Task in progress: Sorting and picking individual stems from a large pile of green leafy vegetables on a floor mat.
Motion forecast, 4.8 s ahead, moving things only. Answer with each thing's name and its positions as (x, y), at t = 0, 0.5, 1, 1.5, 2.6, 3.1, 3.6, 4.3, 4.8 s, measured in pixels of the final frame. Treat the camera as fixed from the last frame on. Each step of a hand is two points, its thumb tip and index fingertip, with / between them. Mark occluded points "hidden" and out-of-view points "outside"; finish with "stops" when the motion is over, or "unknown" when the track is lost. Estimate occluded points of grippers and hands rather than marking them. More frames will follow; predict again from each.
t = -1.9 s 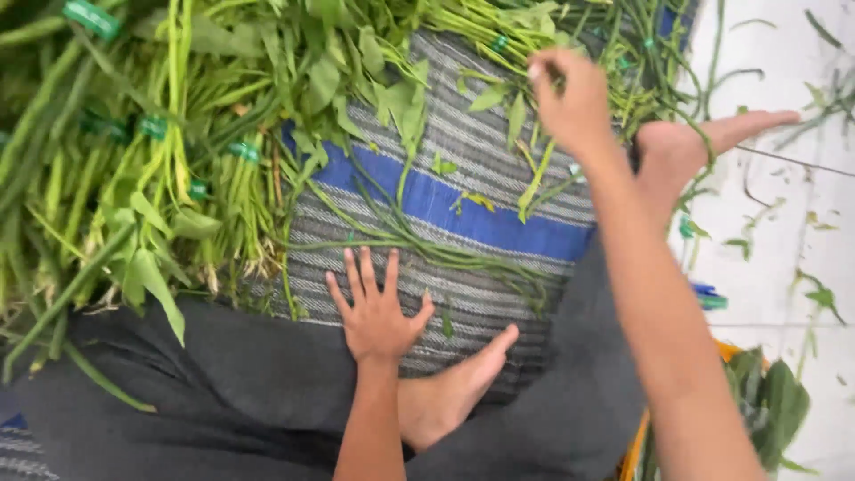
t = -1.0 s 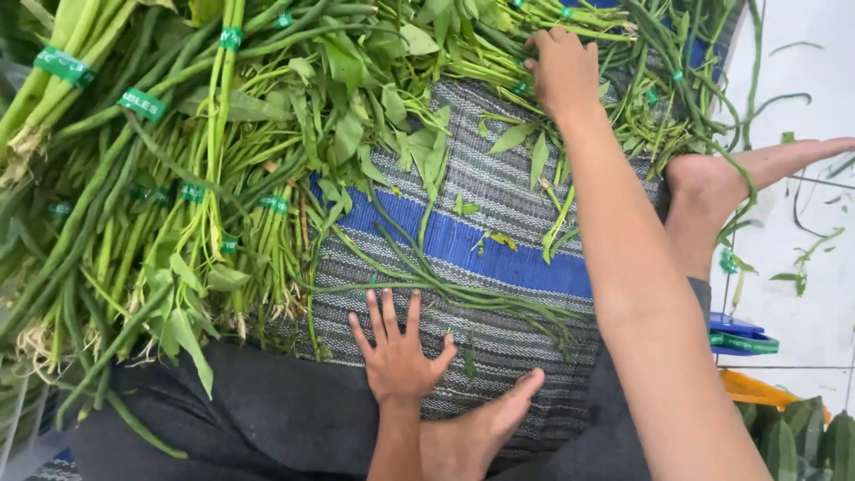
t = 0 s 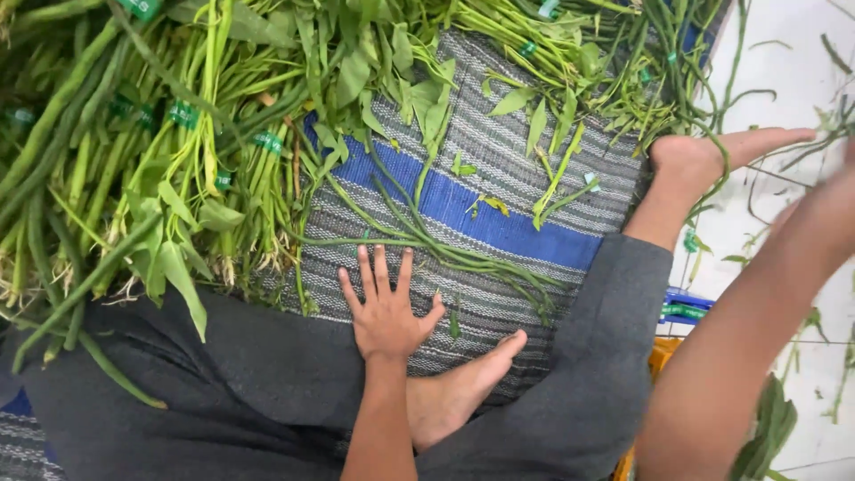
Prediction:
bunch of long green beans: (448, 254) (459, 251) (473, 269) (449, 332) (434, 241) (436, 263) (429, 270) stops
strip of green tape: (548, 8) (548, 8) (548, 8) (548, 8) (548, 8) (548, 8) (548, 8) (569, 6) (594, 22)
left hand: (434, 296)/(407, 248) (438, 290)/(407, 243) (451, 303)/(480, 263) (411, 358)/(395, 343) (384, 299)/(413, 227) (415, 257)/(415, 244) (411, 273)/(412, 251) (399, 271)/(405, 259) (394, 275)/(402, 259)
right hand: outside (498, 281)/(499, 251) (481, 286)/(489, 264) (486, 331)/(488, 322) (516, 293)/(517, 267) (502, 307)/(504, 266) (603, 21)/(591, 17) (585, 7)/outside (624, 20)/(602, 6)

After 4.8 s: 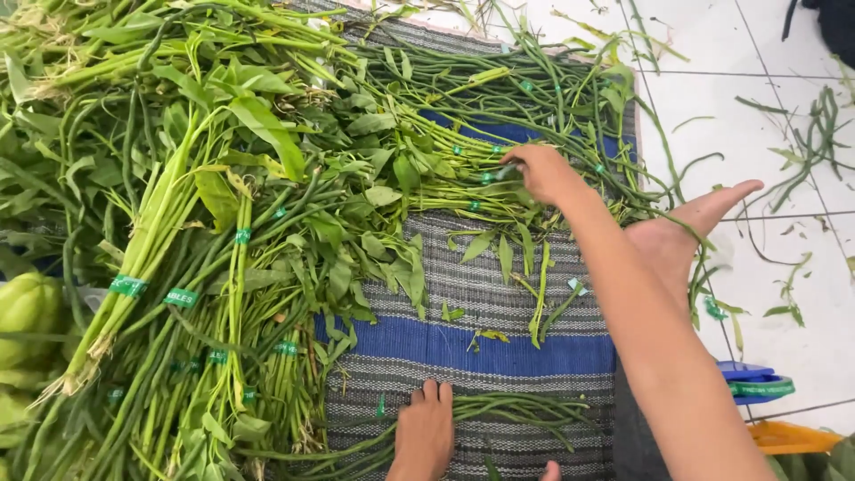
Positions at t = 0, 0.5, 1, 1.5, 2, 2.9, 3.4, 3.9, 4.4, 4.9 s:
bunch of long green beans: (456, 408) (455, 409) (462, 400) (459, 394) (458, 389) (458, 395) (453, 393) stops
strip of green tape: (505, 171) (526, 165) (555, 189) (594, 261) (588, 242) (585, 272) (600, 274) (583, 291) (628, 274) hidden
left hand: (432, 420)/(434, 403) (438, 414)/(438, 403) (441, 409)/(443, 389) (438, 396)/(438, 384) (437, 392)/(438, 382) (436, 405)/(437, 391) (430, 403)/(435, 385) (432, 413)/(434, 387) stops
right hand: (523, 166)/(504, 162) (535, 170)/(520, 167) (566, 198)/(548, 177) (604, 270)/(617, 195) (601, 254)/(608, 208) (590, 279)/(587, 255) (608, 281)/(603, 263) (590, 289)/(583, 277) (632, 273)/(630, 262) (586, 294)/(581, 271)

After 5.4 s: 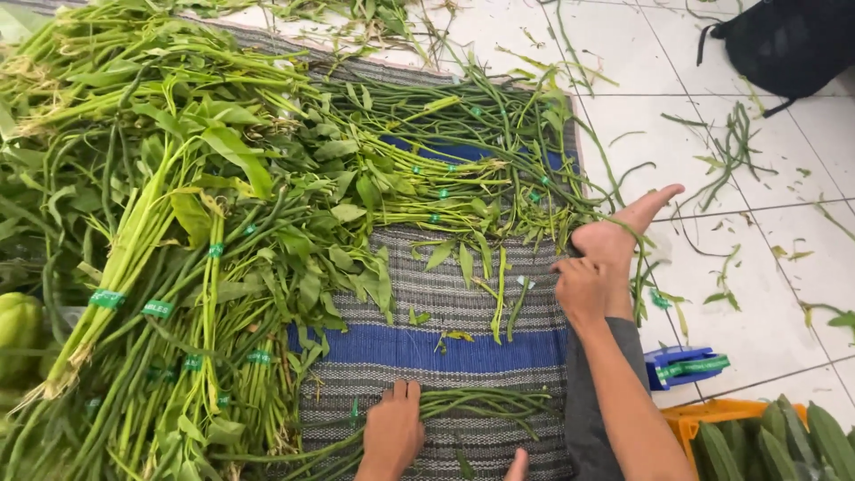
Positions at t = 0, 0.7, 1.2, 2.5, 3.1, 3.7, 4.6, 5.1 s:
bunch of long green beans: (425, 404) (425, 402) (424, 402) (435, 422) (437, 425) (438, 426) (438, 429) (440, 434)
strip of green tape: hidden (552, 281) (540, 284) (451, 392) (433, 398) (441, 415) hidden hidden
left hand: (402, 418)/(407, 399) (404, 420)/(407, 400) (405, 418)/(407, 394) (443, 423)/(435, 419) (432, 416)/(427, 415) (429, 420)/(434, 406) (429, 421)/(432, 409) (428, 425)/(440, 412)
right hand: (566, 274)/(553, 270) (546, 287)/(551, 274) (544, 293)/(549, 279) (460, 389)/(451, 377) (442, 390)/(440, 374) (447, 408)/(434, 397) (454, 435)/(439, 420) (456, 446)/(439, 427)

